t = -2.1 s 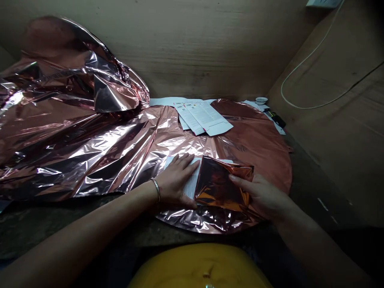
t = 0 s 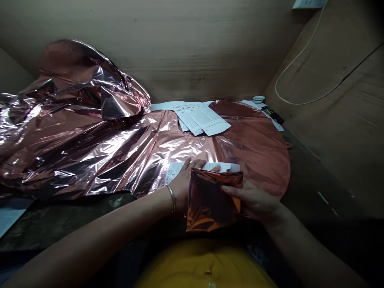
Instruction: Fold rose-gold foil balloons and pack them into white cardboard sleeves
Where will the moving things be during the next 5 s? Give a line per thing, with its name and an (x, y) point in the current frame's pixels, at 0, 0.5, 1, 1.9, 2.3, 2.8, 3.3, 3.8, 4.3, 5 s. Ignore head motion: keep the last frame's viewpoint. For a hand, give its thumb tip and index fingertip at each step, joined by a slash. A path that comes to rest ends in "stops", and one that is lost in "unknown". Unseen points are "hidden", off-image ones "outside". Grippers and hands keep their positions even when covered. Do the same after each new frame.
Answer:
folded rose-gold foil balloon: (213, 199) (208, 205) (254, 182) (232, 191) (223, 190) (224, 187) hidden hidden hidden hidden
white cardboard sleeve: (201, 167) (204, 168) (200, 180) (196, 186) (196, 186) (195, 185) (199, 187) (200, 176) (194, 177) (194, 177)
left hand: (210, 202)/(217, 169) (208, 203)/(216, 171) (199, 208)/(206, 157) (198, 215)/(208, 165) (200, 216)/(208, 166) (198, 215)/(206, 165) (201, 219)/(212, 167) (184, 203)/(202, 186) (184, 203)/(190, 192) (184, 200)/(189, 195)
right hand: (222, 188)/(211, 179) (214, 195)/(203, 183) (266, 179)/(268, 176) (229, 182)/(233, 170) (225, 191)/(221, 176) (234, 181)/(238, 179) (204, 184)/(205, 191) (225, 194)/(225, 193) (205, 197)/(199, 196) (195, 197)/(190, 199)

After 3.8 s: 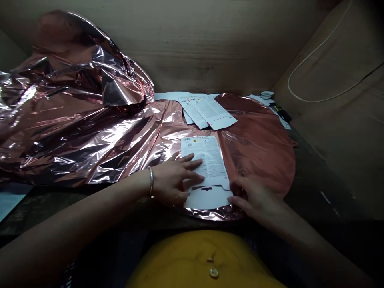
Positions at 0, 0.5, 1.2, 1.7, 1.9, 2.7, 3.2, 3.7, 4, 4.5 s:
white cardboard sleeve: (205, 170) (199, 170) (199, 170) (199, 171) (199, 170) (198, 168) (196, 169) (198, 172) (197, 168) (196, 164)
left hand: (188, 195)/(206, 180) (188, 195)/(193, 185) (188, 192)/(193, 187) (187, 192)/(192, 187) (187, 192)/(192, 187) (188, 192)/(192, 187) (188, 192)/(191, 187) (187, 196)/(193, 192) (196, 210)/(194, 195) (194, 194)/(190, 196)
right hand: (230, 189)/(230, 188) (210, 190)/(204, 189) (199, 190)/(194, 192) (200, 190)/(192, 187) (201, 192)/(193, 193) (195, 186)/(192, 189) (201, 187)/(202, 193) (227, 208)/(221, 188) (210, 204)/(206, 189) (213, 190)/(212, 195)

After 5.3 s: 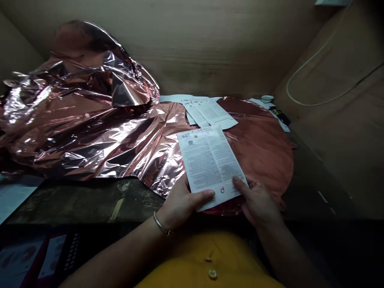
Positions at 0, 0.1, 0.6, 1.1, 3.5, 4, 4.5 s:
white cardboard sleeve: (210, 166) (219, 165) (225, 165) (230, 171) hidden hidden hidden
stack of white cardboard sleeves: (208, 113) (208, 113) (208, 113) (208, 113) (208, 113) (204, 113) (199, 109)
large unfolded rose-gold foil balloon: (89, 90) (89, 90) (89, 90) (89, 90) (89, 90) (97, 108) (98, 104)
left hand: (215, 190)/(211, 173) (223, 191)/(215, 172) (231, 189)/(218, 171) (238, 194)/(230, 177) (127, 82)/(130, 75) (91, 79)/(77, 75) (82, 72)/(76, 71)
right hand: (237, 175)/(229, 173) (250, 176)/(237, 173) (257, 199)/(260, 183) (248, 205)/(245, 205) unknown

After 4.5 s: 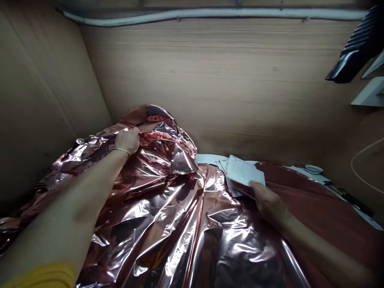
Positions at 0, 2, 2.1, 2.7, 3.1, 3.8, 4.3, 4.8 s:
large unfolded rose-gold foil balloon: (147, 164) (237, 249) (238, 250) (275, 268) (272, 240) (276, 230) (285, 225) (283, 223)
left hand: (144, 137)/(139, 135) outside outside (257, 251)/(246, 221) (268, 192)/(265, 188) (256, 166)/(251, 161) (264, 163)/(260, 160) (270, 166)/(269, 167)
right hand: (254, 193)/(245, 188) outside outside (377, 283)/(350, 248) (280, 198)/(280, 187) (278, 197)/(277, 187) (283, 161)/(275, 160) (272, 166)/(268, 166)

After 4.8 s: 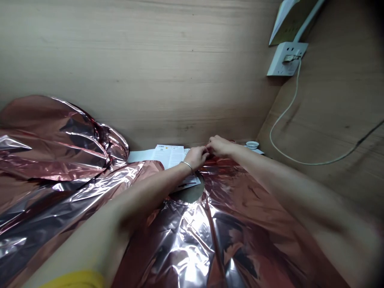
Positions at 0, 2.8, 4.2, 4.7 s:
large unfolded rose-gold foil balloon: (192, 224) (205, 274) hidden outside
left hand: (208, 154)/(208, 155) (219, 194)/(215, 178) unknown
right hand: (210, 153)/(208, 154) outside outside unknown

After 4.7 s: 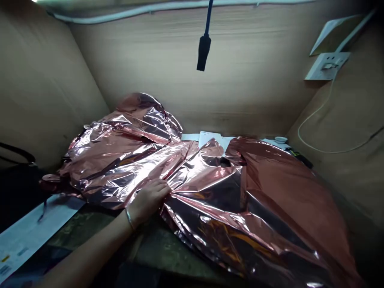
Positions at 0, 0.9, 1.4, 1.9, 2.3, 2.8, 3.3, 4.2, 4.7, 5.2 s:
large unfolded rose-gold foil balloon: (207, 192) (198, 188) (207, 181) (199, 182) (210, 193) (208, 191) (208, 189) (216, 191) (224, 189) (210, 192)
left hand: (168, 194)/(174, 193) (178, 181)/(179, 183) (162, 177)/(162, 180) (161, 174)/(161, 168) (199, 205)/(201, 189) (226, 211)/(226, 192) (222, 212)/(227, 191) (223, 206)/(224, 187) (217, 191)/(220, 183) (197, 151)/(189, 148)

